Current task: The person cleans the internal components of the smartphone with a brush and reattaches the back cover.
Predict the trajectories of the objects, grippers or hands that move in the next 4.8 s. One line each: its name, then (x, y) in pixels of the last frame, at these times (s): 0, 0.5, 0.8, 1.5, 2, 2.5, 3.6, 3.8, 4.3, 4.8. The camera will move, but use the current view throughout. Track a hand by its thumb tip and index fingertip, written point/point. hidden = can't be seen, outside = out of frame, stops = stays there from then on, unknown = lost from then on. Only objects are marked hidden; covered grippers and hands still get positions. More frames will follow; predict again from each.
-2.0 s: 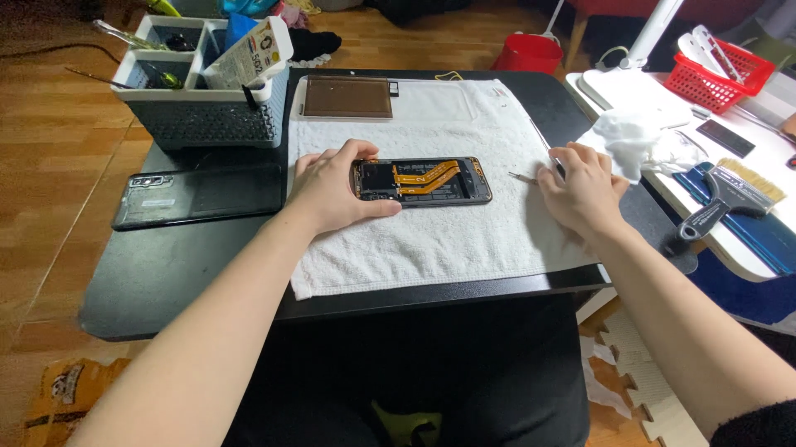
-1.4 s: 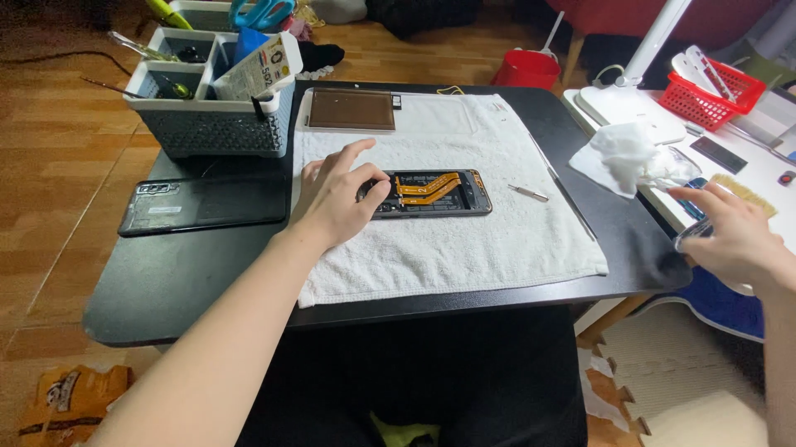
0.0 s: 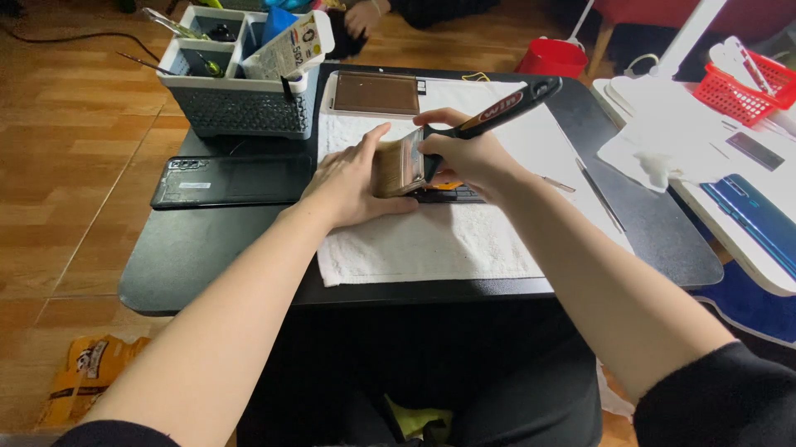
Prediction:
black-handled paintbrush: (450, 137) (461, 131) (471, 134) (443, 124) (484, 139) (521, 141) (460, 136) (445, 145) (458, 139) (511, 147)
left hand: (418, 213)/(388, 127) (418, 216)/(392, 137) (419, 216)/(391, 141) (419, 217)/(393, 130) (420, 218)/(393, 138) (420, 218)/(394, 146) (418, 224)/(389, 137) (419, 223)/(389, 145) stops
right hand: (424, 148)/(417, 124) (435, 147)/(423, 132) (447, 149)/(435, 134) (425, 133)/(419, 118) (460, 145)/(454, 131) (498, 142)/(493, 130) (438, 131)/(434, 114) (418, 147)/(416, 130) (439, 142)/(431, 130) (483, 149)/(476, 137)

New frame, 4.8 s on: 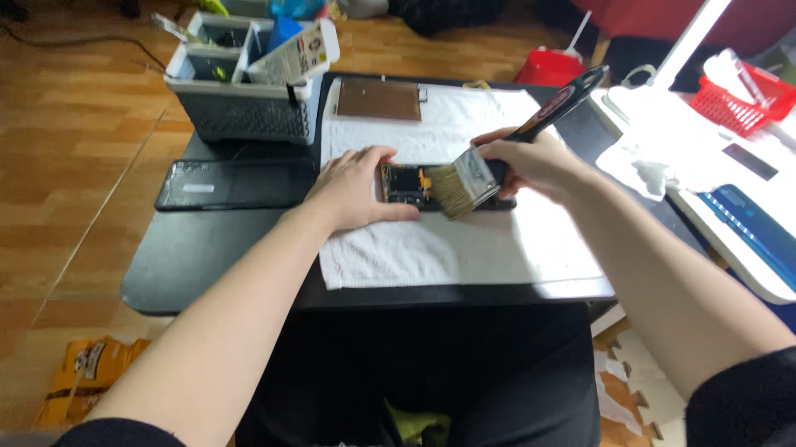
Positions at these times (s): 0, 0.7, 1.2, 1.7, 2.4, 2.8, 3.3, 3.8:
black-handled paintbrush: (507, 151) (570, 143) (586, 141) (614, 124) (628, 196) (641, 193) (631, 198) (618, 201)
left hand: (419, 221)/(388, 156) (412, 224)/(391, 158) (409, 225)/(393, 163) (388, 120)/(394, 133) (333, 75)/(343, 94) (327, 27)/(336, 66) outside/(301, 59) (276, 136)/(282, 195)
right hand: (480, 154)/(473, 143) (548, 145)/(541, 134) (558, 145)/(551, 132) (585, 111)/(582, 99) (652, 201)/(598, 164) (667, 200)/(610, 166) (666, 203)/(593, 177) (657, 208)/(578, 184)

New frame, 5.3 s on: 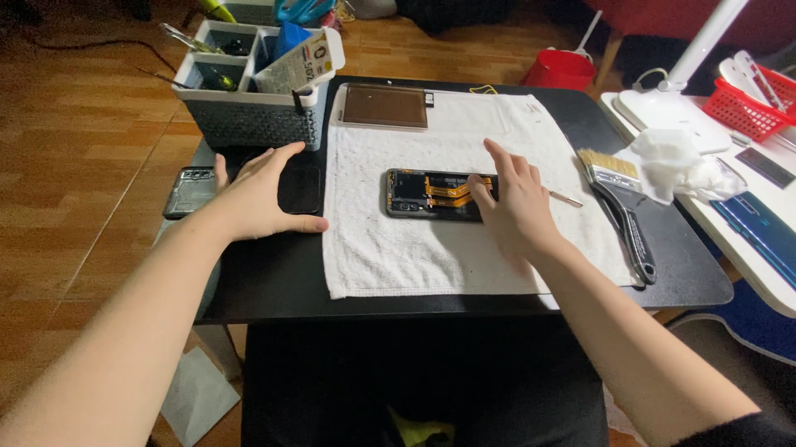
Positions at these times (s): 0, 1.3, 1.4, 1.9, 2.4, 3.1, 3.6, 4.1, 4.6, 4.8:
black-handled paintbrush: (619, 206) (624, 200) (635, 169) (535, 108) (420, 155) (417, 146) (501, 132) (426, 153) (424, 120) (413, 139)
black phone back cover: (245, 191) (409, 192) (408, 188) (413, 192) (415, 195) (419, 196) (419, 187) (423, 196) (424, 189) (424, 196)
left hand: (332, 227)/(299, 144) (488, 219)/(469, 149) (486, 219)/(462, 136) (366, 219)/(346, 141) (385, 232)/(356, 150) (385, 221)/(355, 140) stops
right hand: (474, 181)/(488, 142) (603, 195)/(635, 167) (625, 174)/(643, 145) (538, 136)/(512, 109) (415, 128)/(401, 131) (398, 156)/(395, 131) (477, 147)/(480, 131) (408, 164)/(405, 141) (406, 135)/(402, 112) (394, 157)/(390, 131)

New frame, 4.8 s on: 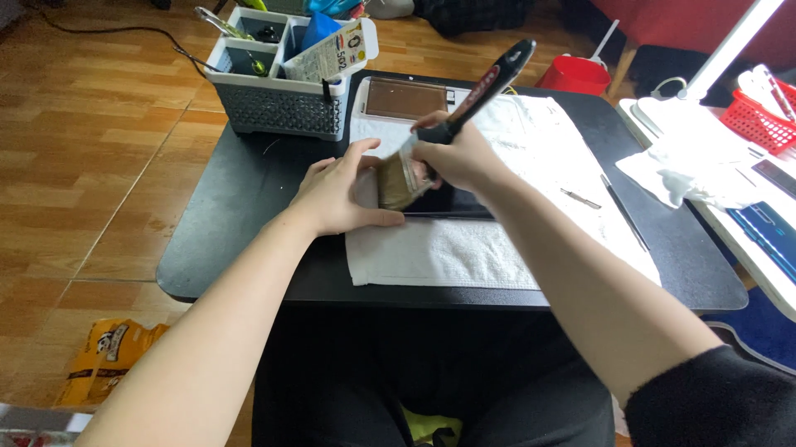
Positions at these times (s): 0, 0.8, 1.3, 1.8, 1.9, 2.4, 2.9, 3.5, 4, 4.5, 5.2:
black-handled paintbrush: (440, 139) (435, 138) (536, 127) (472, 148) (515, 147) (446, 114) (556, 148) (440, 156) (561, 145) (446, 147) (411, 126)
black phone back cover: (445, 197) (442, 198) (444, 194) (446, 192) (442, 190) (445, 191) (443, 192) (442, 189) (440, 190) (444, 193) (462, 184)
left hand: (403, 225)/(376, 144) (403, 224)/(376, 145) (402, 225)/(376, 149) (404, 223)/(380, 149) (403, 221)/(380, 151) (403, 218)/(380, 145) (395, 219)/(374, 146) (397, 225)/(367, 127) (396, 221)/(367, 131) (395, 223)/(371, 132) (402, 225)/(374, 138)
right hand: (416, 157)/(413, 130) (411, 151)/(411, 125) (504, 150)/(515, 129) (450, 159)/(452, 136) (482, 164)/(483, 142) (415, 128)/(412, 101) (525, 156)/(527, 141) (417, 162)/(414, 135) (536, 156)/(529, 137) (419, 152)/(413, 130) (387, 133)/(376, 119)

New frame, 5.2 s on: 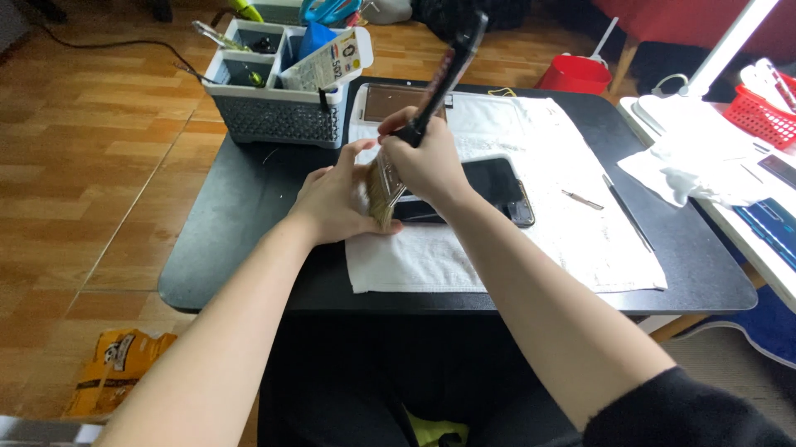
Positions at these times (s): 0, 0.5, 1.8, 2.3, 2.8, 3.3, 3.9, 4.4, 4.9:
black-handled paintbrush: (410, 134) (471, 153) (520, 136) (605, 165) (483, 156) (506, 162) (504, 133) (469, 153) (561, 144)
black phone back cover: (463, 190) (486, 196) (443, 158) (452, 153) (459, 191) stops
opened smartphone with orange ribbon cables: (498, 209) (498, 209) (464, 184) (430, 165) stops
left hand: (404, 233)/(374, 146) (392, 223)/(374, 146) (423, 209)/(400, 130) (451, 196)/(427, 113) (440, 243)/(425, 130) (440, 237)/(422, 128) (434, 233)/(419, 135) (432, 238)/(417, 137) (431, 235)/(417, 144)
right hand: (387, 141)/(376, 128) (444, 150)/(439, 140) (483, 134)/(488, 136) (579, 146)/(578, 148) (444, 154)/(446, 137) (466, 161)/(474, 146) (479, 120)/(480, 97) (430, 164)/(428, 135) (524, 157)/(523, 132)

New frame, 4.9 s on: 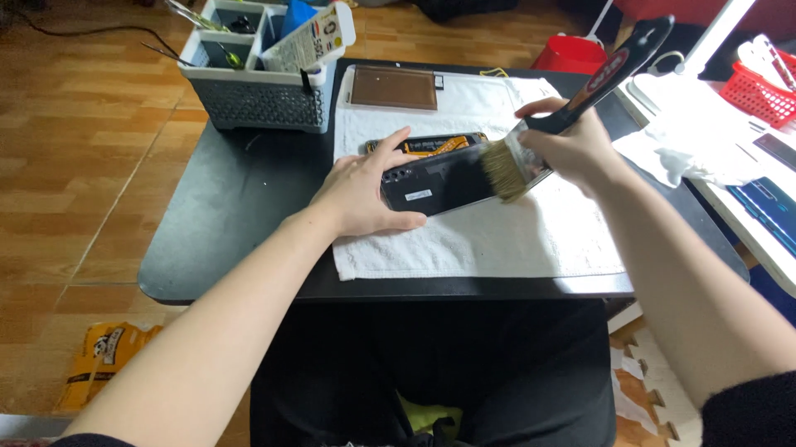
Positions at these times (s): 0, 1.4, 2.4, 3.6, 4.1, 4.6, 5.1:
black-handled paintbrush: (557, 127) (541, 136) (483, 115) (484, 145) (620, 94) (512, 128) (488, 140)
black phone back cover: (448, 179) (444, 105) (415, 172) (416, 194) (423, 164) (430, 190) (433, 193)
left hand: (423, 223)/(408, 130) (447, 165)/(400, 98) (369, 124)/(379, 103) (370, 170)/(362, 154) (380, 138)/(360, 117) (398, 202)/(420, 165) (379, 128)/(396, 132)
right hand: (518, 141)/(518, 115) (510, 101)/(508, 112) (442, 121)/(447, 108) (465, 158)/(456, 135) (587, 89)/(590, 66) (475, 118)/(476, 105) (462, 124)/(467, 107)

